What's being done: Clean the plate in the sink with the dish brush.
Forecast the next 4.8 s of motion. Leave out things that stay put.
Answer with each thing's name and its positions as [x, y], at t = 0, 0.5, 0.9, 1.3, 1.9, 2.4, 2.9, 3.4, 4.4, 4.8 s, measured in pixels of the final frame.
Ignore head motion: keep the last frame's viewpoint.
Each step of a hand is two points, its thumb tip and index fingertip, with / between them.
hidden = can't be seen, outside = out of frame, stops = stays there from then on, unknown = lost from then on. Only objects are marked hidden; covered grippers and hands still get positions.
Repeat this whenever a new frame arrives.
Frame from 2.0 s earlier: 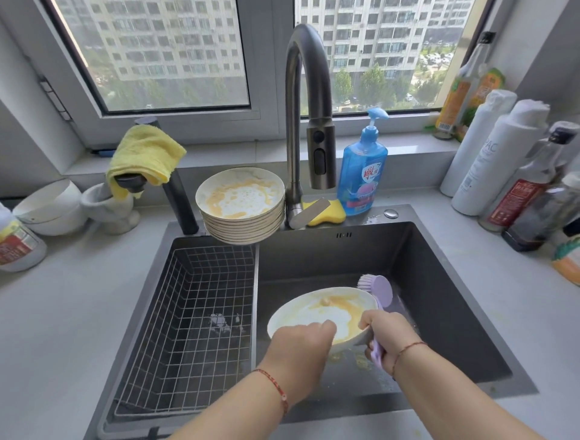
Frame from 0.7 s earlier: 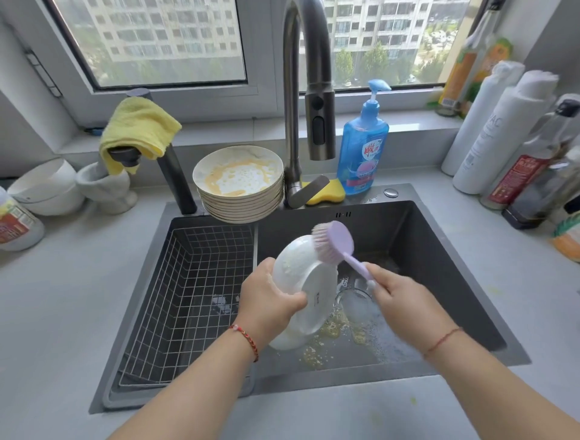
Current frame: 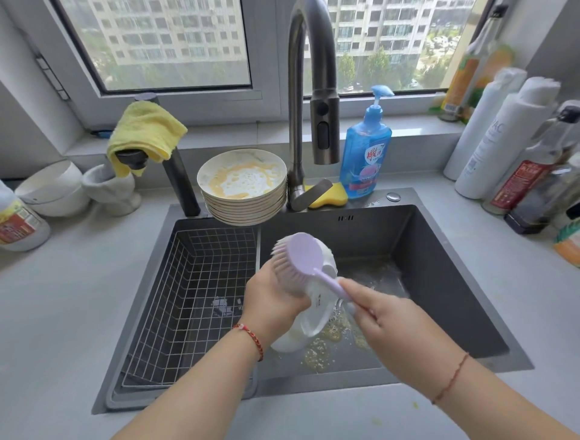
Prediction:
white plate: [311, 299] [312, 275] [319, 292] [310, 278] [301, 278] [295, 274] [286, 255] [298, 269] [279, 266] [276, 266]
purple dish brush: [333, 285] [372, 286] [375, 258] [369, 245] [331, 261] [333, 255] [360, 276] [359, 263] [325, 252] [350, 262]
left hand: [306, 299]/[300, 268] [311, 279]/[287, 257] [315, 285]/[287, 264] [308, 280]/[291, 255] [298, 271]/[283, 255] [296, 275]/[278, 262] [287, 262]/[267, 243] [293, 268]/[269, 246] [281, 267]/[264, 251] [277, 272]/[257, 255]
right hand: [350, 297]/[327, 274] [356, 280]/[357, 298] [351, 288]/[361, 267] [353, 264]/[357, 249] [341, 281]/[324, 249] [347, 272]/[320, 257] [358, 285]/[352, 286] [329, 273]/[344, 267] [335, 267]/[309, 258] [361, 271]/[347, 270]

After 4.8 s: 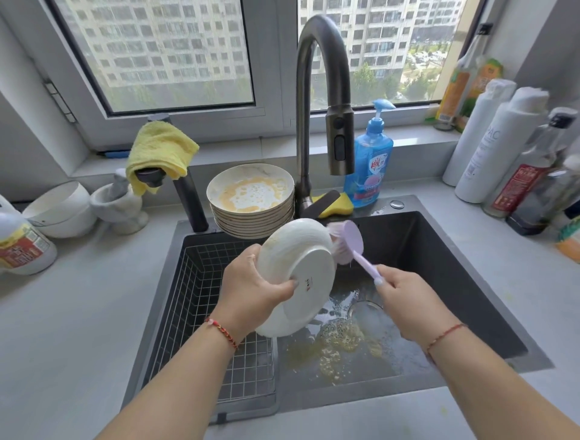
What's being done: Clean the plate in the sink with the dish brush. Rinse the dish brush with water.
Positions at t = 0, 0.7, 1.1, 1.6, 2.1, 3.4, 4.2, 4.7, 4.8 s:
white plate: [296, 277] [286, 255] [307, 256] [312, 292] [290, 277] [263, 189] [252, 186] stops
purple dish brush: [369, 269] [366, 290] [368, 276] [363, 247] [333, 263] [354, 280] [377, 291] stops
left hand: [298, 282]/[277, 266] [286, 258]/[261, 240] [304, 265]/[277, 238] [309, 295]/[296, 264] [294, 274]/[274, 259] [270, 208]/[244, 197] [253, 221]/[255, 215] [282, 200]/[282, 193] [305, 195]/[306, 196]
right hand: [380, 277]/[366, 277] [358, 292]/[353, 300] [341, 276]/[348, 286] [348, 286]/[352, 256] [339, 277]/[315, 258] [365, 287]/[345, 275] [388, 310]/[367, 293] [382, 301]/[362, 294] [382, 300]/[359, 296]

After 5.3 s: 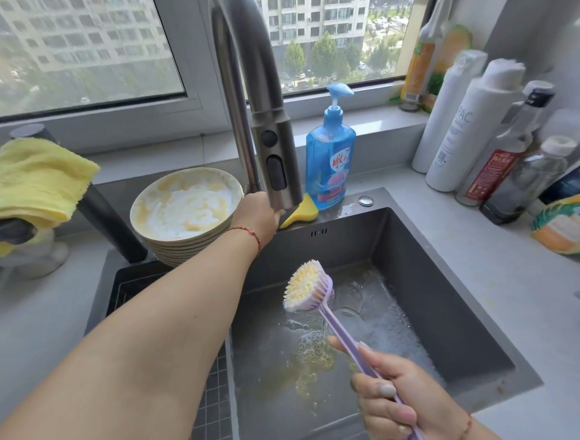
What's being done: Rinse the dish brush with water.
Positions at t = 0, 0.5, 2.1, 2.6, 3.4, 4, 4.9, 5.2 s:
purple dish brush: [344, 338] [339, 331] [330, 349] [344, 359] [364, 301] [437, 305] [467, 254] [459, 249]
left hand: [280, 209]/[272, 210] [275, 204]/[269, 208] [272, 207]/[271, 222] [260, 218]/[258, 236] [242, 266]/[249, 285] [256, 290]/[260, 310] [249, 306]/[257, 323] [210, 291]/[226, 300]
right hand: [355, 354]/[320, 339] [342, 344]/[315, 329] [337, 360]/[311, 355] [362, 380]/[333, 374] [369, 314]/[334, 300] [445, 329]/[456, 330] [480, 270]/[478, 275] [476, 281]/[490, 291]

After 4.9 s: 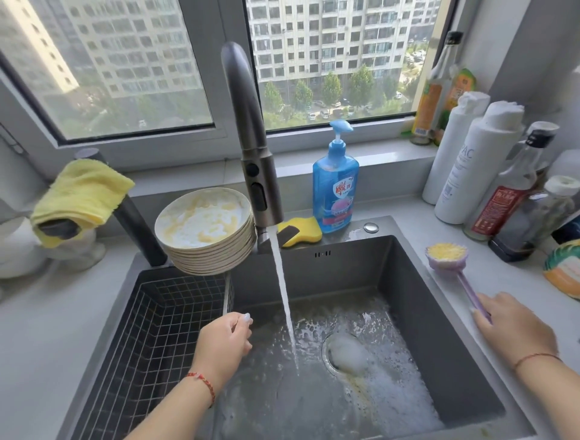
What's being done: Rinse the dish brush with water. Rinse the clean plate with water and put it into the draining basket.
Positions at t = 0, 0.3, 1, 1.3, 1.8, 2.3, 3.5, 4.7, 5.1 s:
white plate: [203, 219] [203, 219] [203, 219] [205, 219] [205, 221] [197, 257] [316, 338] [316, 357] [318, 358]
purple dish brush: [468, 289] [466, 284] [476, 306] stops
stack of white plates: [209, 258] [209, 258] [209, 258] [199, 259] [190, 259] [163, 303] [323, 374] [321, 386] [311, 418]
left hand: [243, 315]/[249, 331] [209, 296]/[223, 306] [155, 222]/[159, 228] [165, 212]/[175, 222] [167, 222]/[184, 214] [152, 259]/[176, 244] [284, 364]/[288, 335] [275, 363]/[274, 365] [277, 364]/[276, 368]
right hand: [477, 305]/[476, 310] [480, 318]/[498, 331] [206, 246]/[214, 254] [230, 220]/[251, 242] [226, 231]/[244, 232] [230, 276]/[239, 258] [351, 335]/[343, 325] [359, 338]/[360, 329] [352, 340]/[364, 331]

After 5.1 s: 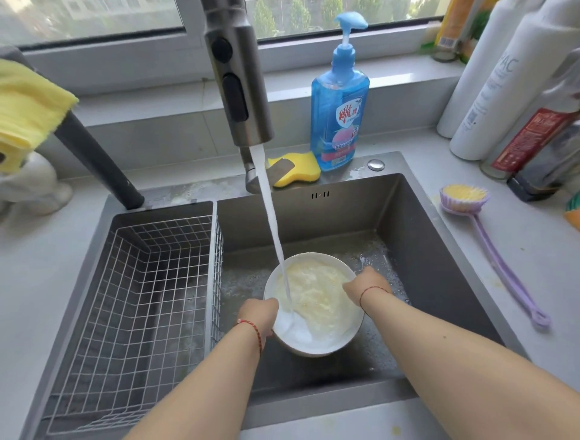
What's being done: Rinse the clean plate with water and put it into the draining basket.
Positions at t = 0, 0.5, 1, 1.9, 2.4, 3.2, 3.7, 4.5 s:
white plate: [314, 302] [315, 290] [301, 290] [302, 284] [302, 302] [306, 294] [320, 289] [309, 279]
left hand: [271, 308]/[270, 312] [265, 303]/[267, 305] [255, 294]/[283, 296] [251, 289]/[289, 296] [252, 287]/[278, 289] [249, 276]/[275, 279] [292, 279]/[291, 277] [251, 237]/[272, 243]
right hand: [350, 284]/[362, 274] [355, 266]/[358, 274] [347, 273]/[349, 282] [264, 327]/[251, 302] [318, 334]/[316, 300] [299, 324]/[311, 291] [331, 332]/[310, 315] [333, 298]/[318, 272]

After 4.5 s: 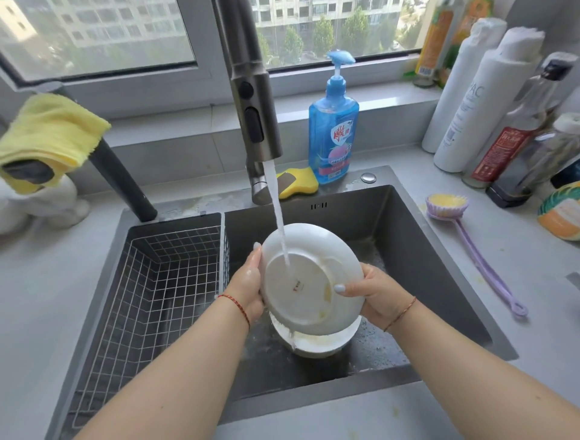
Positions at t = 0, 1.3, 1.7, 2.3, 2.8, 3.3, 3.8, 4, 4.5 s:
white plate: [311, 279] [285, 259] [302, 282] [288, 278] [296, 286] [280, 282] [293, 289] [283, 284] [296, 282]
left hand: [257, 243]/[277, 248] [252, 263]/[259, 259] [270, 275]/[277, 266] [264, 243]/[285, 261] [246, 259]/[275, 260] [242, 257]/[266, 259] [249, 263]/[278, 262] [245, 258]/[265, 258] [285, 235]/[281, 236]
right hand: [333, 292]/[319, 272] [321, 260]/[304, 244] [336, 285]/[326, 268] [302, 303]/[296, 300] [251, 286]/[241, 256] [265, 328]/[265, 303] [289, 282]/[291, 256] [297, 328]/[290, 301] [304, 328]/[292, 320]

